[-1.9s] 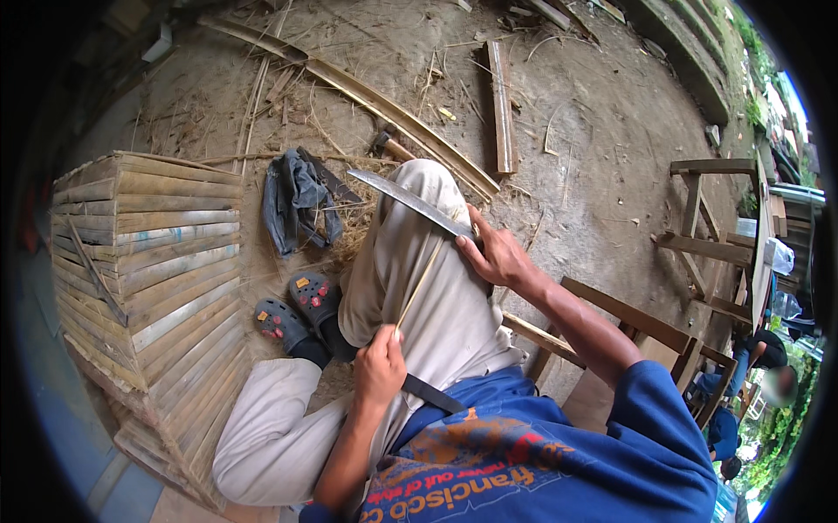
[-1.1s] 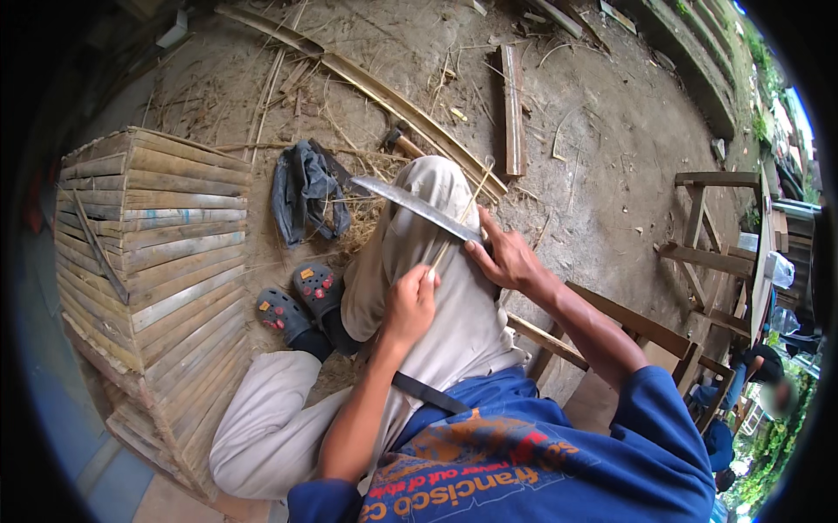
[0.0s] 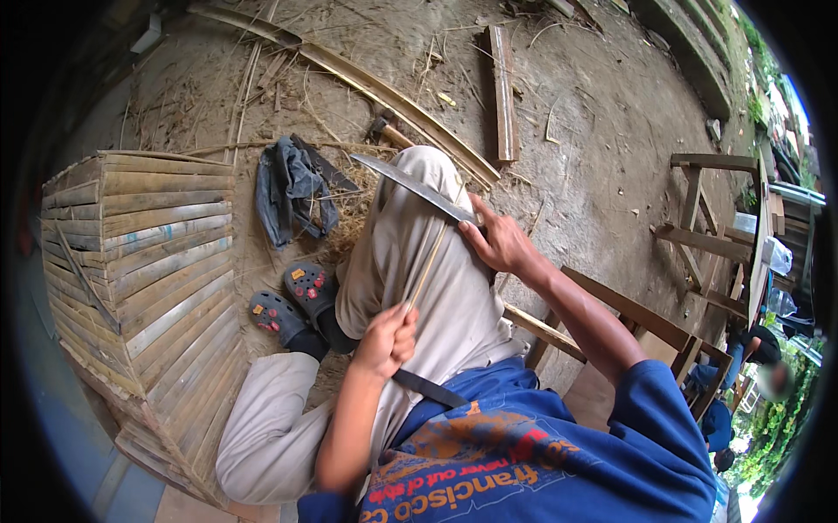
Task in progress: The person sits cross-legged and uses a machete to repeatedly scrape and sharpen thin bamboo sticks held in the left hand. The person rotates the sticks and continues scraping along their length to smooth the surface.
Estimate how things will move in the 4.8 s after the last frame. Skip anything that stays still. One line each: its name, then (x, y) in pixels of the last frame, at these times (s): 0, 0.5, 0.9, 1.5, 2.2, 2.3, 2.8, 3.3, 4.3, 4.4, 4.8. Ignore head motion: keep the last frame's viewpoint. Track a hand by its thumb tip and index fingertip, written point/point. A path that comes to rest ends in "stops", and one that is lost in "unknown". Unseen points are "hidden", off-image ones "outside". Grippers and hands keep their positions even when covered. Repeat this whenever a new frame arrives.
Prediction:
machete with wooden handle: (439, 200) (433, 211) (432, 198) (435, 201) (436, 203) (436, 201) (484, 226) (448, 190) (433, 207) (425, 218) (436, 210)
thin bamboo stick: (429, 263) (462, 198) (408, 294) (445, 223) (459, 198) (450, 213) (386, 271) (436, 210) (411, 280) (437, 225) (436, 237)
left hand: (404, 301)/(409, 320) (437, 236)/(440, 256) (376, 340)/(379, 363) (420, 272)/(421, 294) (435, 238)/(438, 259) (429, 258)/(430, 280) (366, 333)/(379, 350) (419, 272)/(429, 279) (387, 342)/(393, 346) (414, 289)/(416, 292) (410, 295)/(411, 297)
right hand: (463, 226)/(478, 193) (464, 238)/(479, 199) (462, 225)/(474, 193) (466, 227)/(478, 195) (465, 231)/(477, 199) (465, 228)/(476, 196) (487, 211)/(481, 198) (480, 229)/(493, 195) (461, 237)/(476, 201) (462, 244)/(478, 202) (463, 234)/(481, 203)

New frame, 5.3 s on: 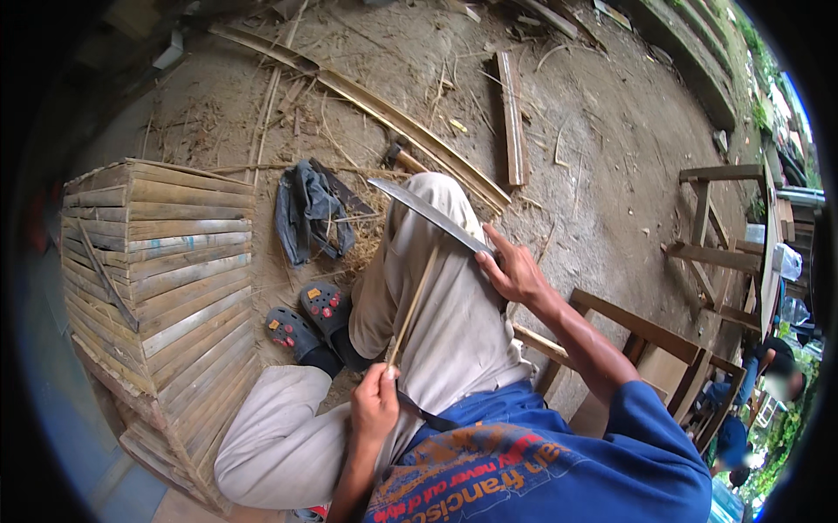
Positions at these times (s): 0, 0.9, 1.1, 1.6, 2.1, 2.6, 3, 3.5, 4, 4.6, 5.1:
machete with wooden handle: (450, 226) (451, 226) (447, 232) (449, 226) (449, 236) (454, 221) (447, 236) (440, 241) (448, 226) (452, 224) (443, 237)
thin bamboo stick: (412, 311) (430, 320) (453, 272) (437, 310) (478, 221) (436, 302) (466, 237) (454, 254) (426, 320) (436, 305) (476, 219)
left hand: (389, 370)/(395, 371) (404, 370)/(408, 378) (426, 324)/(431, 337) (413, 357)/(417, 373) (451, 268)/(450, 276) (412, 347)/(414, 364) (442, 289)/(441, 305) (426, 308)/(427, 318) (397, 372)/(400, 380) (414, 345)/(417, 357) (446, 268)/(446, 273)

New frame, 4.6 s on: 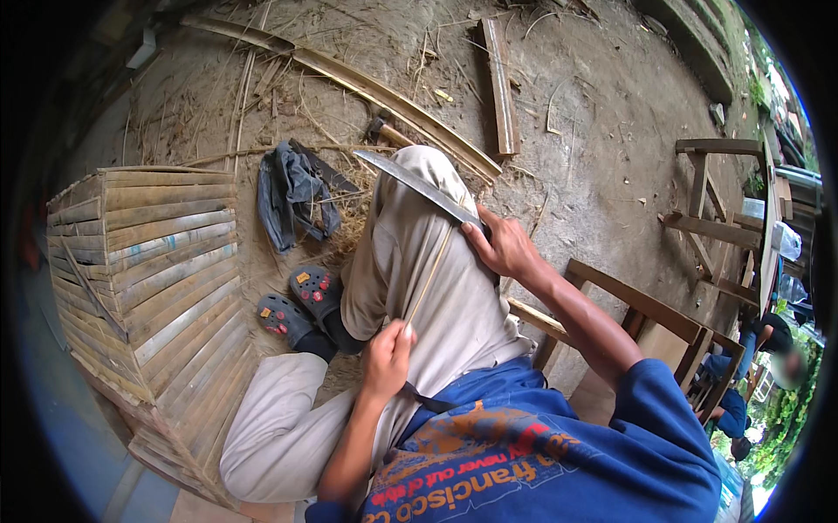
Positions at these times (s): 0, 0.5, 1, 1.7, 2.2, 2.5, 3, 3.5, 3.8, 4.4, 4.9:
machete with wooden handle: (440, 199) (431, 213) (444, 189) (396, 172) (345, 157) (313, 214) (295, 205) (304, 205) (310, 208) (363, 215) (389, 239)
thin bamboo stick: (427, 284) (465, 193) (427, 265) (291, 292) (231, 277) (245, 278) (298, 274) (297, 253) (309, 260) (323, 242) (283, 283)
left hand: (407, 327)/(410, 339) (436, 245)/(435, 250) (400, 320)/(403, 322) (310, 369)/(323, 367) (295, 351)/(304, 336) (311, 357)/(316, 336) (341, 343)/(338, 326) (345, 340)/(343, 325) (351, 340)/(348, 326) (353, 322)/(367, 321) (351, 322)/(350, 308)
right hand: (466, 228)/(480, 210) (465, 240)/(478, 212) (466, 219)/(475, 210) (484, 199)/(476, 214) (355, 242)/(355, 213) (320, 302)/(315, 275) (306, 308)/(308, 287) (313, 308)/(315, 292) (317, 306)/(318, 292) (367, 272)/(358, 267) (385, 283)/(383, 276)

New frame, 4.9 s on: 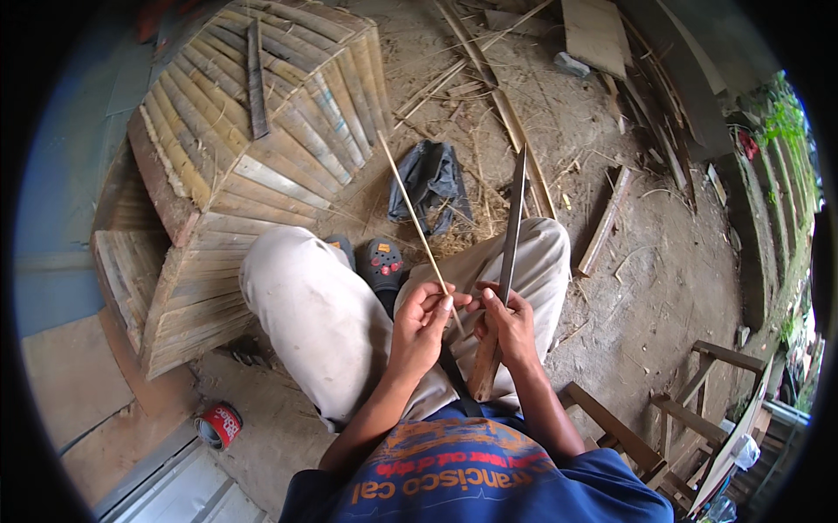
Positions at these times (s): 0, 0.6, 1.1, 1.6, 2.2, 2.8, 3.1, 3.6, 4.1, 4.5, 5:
machete with wooden handle: (508, 263) (486, 256) (500, 252) (513, 246) (579, 244) (505, 296) (563, 282) (540, 266) (525, 274) (540, 268) (529, 278)
thin bamboo stick: (419, 230) (382, 235) (380, 280) (385, 288) (436, 303) (458, 251) (511, 253) (558, 266) (551, 266) (487, 309) (555, 272)
left hand: (448, 297)/(452, 287) (442, 292)/(452, 287) (324, 268)/(343, 249) (309, 276)/(315, 261) (349, 323)/(359, 307) (435, 304)/(440, 307) (485, 295)/(490, 303) (537, 279)/(529, 287) (520, 289)/(518, 294) (444, 347)/(443, 357) (529, 287)/(524, 296)
right hand: (486, 290)/(477, 286) (456, 305)/(459, 304) (466, 309)/(470, 300) (478, 300)/(482, 293) (526, 282)/(535, 266) (498, 329)/(493, 324) (555, 319)/(522, 332) (550, 303)/(555, 323) (538, 309)/(551, 324) (546, 303)/(550, 324) (540, 311)/(553, 324)

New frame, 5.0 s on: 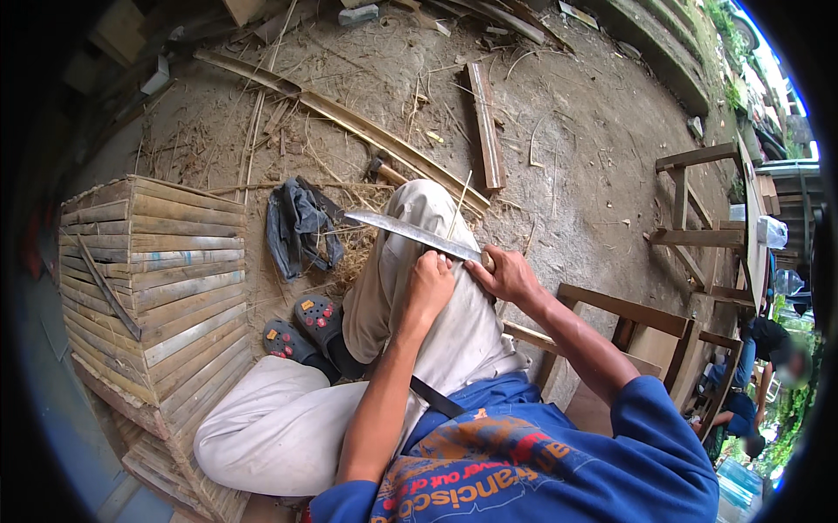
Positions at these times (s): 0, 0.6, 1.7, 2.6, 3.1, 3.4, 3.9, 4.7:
thin bamboo stick: (454, 220) (447, 218) (456, 215) (454, 225) (432, 260) (447, 236) (446, 235) (457, 225)
left hand: (439, 253)/(442, 262) (433, 264)/(438, 273) (439, 253)/(441, 265) (437, 263)/(436, 270) (417, 309)/(419, 314) (431, 276)/(432, 281) (431, 281)/(431, 285) (436, 263)/(439, 268)

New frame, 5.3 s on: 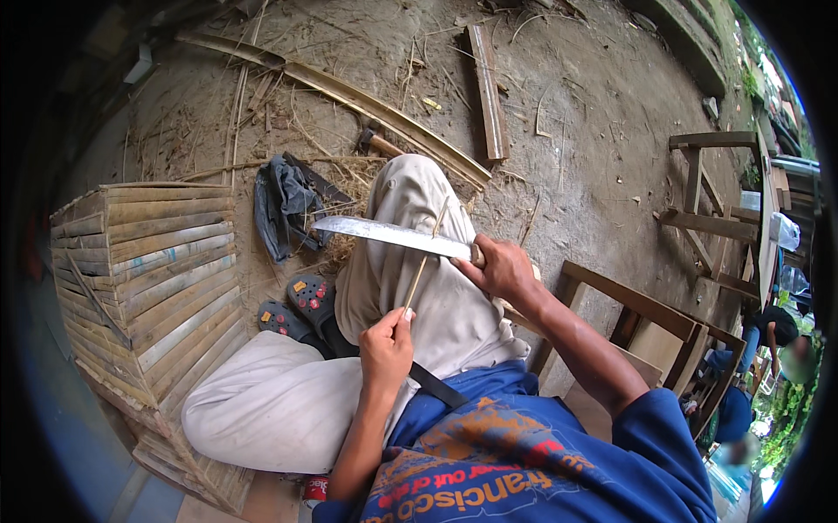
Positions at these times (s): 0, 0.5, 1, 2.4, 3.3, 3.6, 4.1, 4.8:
machete with wooden handle: (422, 242) (428, 215) (420, 231) (420, 228) (459, 147) (379, 140) (290, 170) (257, 200)
thin bamboo stick: (424, 259) (404, 287) (441, 233) (434, 222) (338, 214) (306, 214) (327, 325) (313, 337)
left hand: (407, 310)/(408, 313) (387, 343)/(393, 343) (423, 282)/(426, 287) (419, 275)/(427, 291) (352, 287)/(363, 282) (339, 300)/(349, 289) (325, 335)/(340, 326) (307, 343)/(328, 343)
right hand: (455, 260)/(480, 253) (457, 244)/(480, 248) (456, 254)/(481, 250) (458, 251)/(483, 250) (445, 213)/(458, 214) (344, 241)/(362, 239) (301, 297)/(315, 290) (290, 323)/(301, 306)

